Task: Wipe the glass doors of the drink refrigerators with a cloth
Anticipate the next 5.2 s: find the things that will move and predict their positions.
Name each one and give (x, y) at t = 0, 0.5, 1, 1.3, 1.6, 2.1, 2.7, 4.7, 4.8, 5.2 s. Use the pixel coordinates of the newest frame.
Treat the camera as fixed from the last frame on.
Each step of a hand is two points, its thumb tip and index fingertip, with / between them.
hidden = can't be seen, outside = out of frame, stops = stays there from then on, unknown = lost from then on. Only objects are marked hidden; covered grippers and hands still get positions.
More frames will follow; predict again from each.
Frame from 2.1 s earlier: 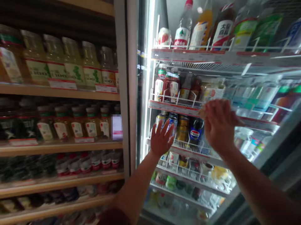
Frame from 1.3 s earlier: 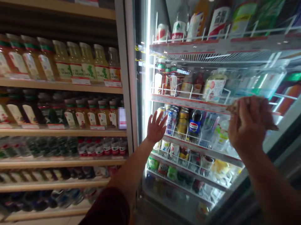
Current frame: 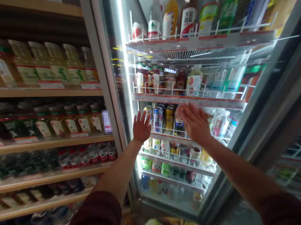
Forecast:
small brownish cleaning cloth: (190, 114) (170, 119) (165, 138) (184, 126) (210, 125) (229, 132) (222, 131) (175, 115) (174, 121) (187, 120)
left hand: (150, 125)/(150, 115) (145, 130)/(143, 119) stops
right hand: (185, 122)/(178, 111) (168, 127)/(158, 119) (165, 145)/(155, 139) (181, 134)/(175, 125) (201, 134)/(197, 124) (218, 141)/(219, 131) (211, 139)/(212, 128) (179, 120)/(173, 112) (178, 126)/(170, 120) (191, 125)/(184, 118)

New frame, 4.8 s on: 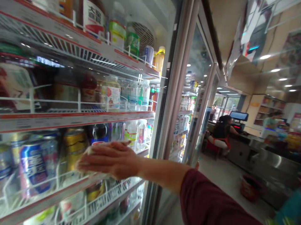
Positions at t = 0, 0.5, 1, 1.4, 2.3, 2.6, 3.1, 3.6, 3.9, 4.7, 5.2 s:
small brownish cleaning cloth: (95, 156) (115, 145) (126, 151) (115, 132) (113, 109) (86, 183) (89, 175) (96, 165) (98, 192) (120, 145) (124, 145)
right hand: (104, 162)/(85, 161) (122, 150)/(110, 145) (128, 156)/(115, 153) (102, 145)/(93, 130) (88, 126)/(82, 103) (86, 189)/(55, 194) (90, 185)/(60, 190) (99, 177)/(77, 176) (102, 194)/(79, 199) (108, 164)/(104, 150) (112, 163)/(107, 151)

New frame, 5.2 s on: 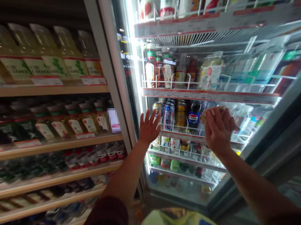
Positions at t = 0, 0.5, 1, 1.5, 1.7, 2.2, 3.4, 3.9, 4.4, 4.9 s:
small brownish cleaning cloth: (217, 118) (215, 119) (220, 118) (212, 125) (187, 140) (179, 140) (160, 120) (158, 123) (164, 133) (166, 140)
left hand: (161, 125)/(160, 114) (160, 125)/(160, 114) (160, 124)/(160, 114) (161, 124)/(160, 114) (160, 124)/(160, 114) (158, 126)/(159, 115) (167, 130)/(170, 121) (160, 130)/(165, 123) (164, 136)/(171, 130) (166, 142)/(172, 138)
right hand: (203, 128)/(203, 117) (201, 129)/(201, 118) (204, 128)/(204, 117) (200, 134)/(200, 123) (185, 142)/(176, 134) (178, 142)/(167, 135) (194, 136)/(201, 125) (191, 139)/(198, 129) (189, 140)/(198, 130) (189, 140)/(199, 131)

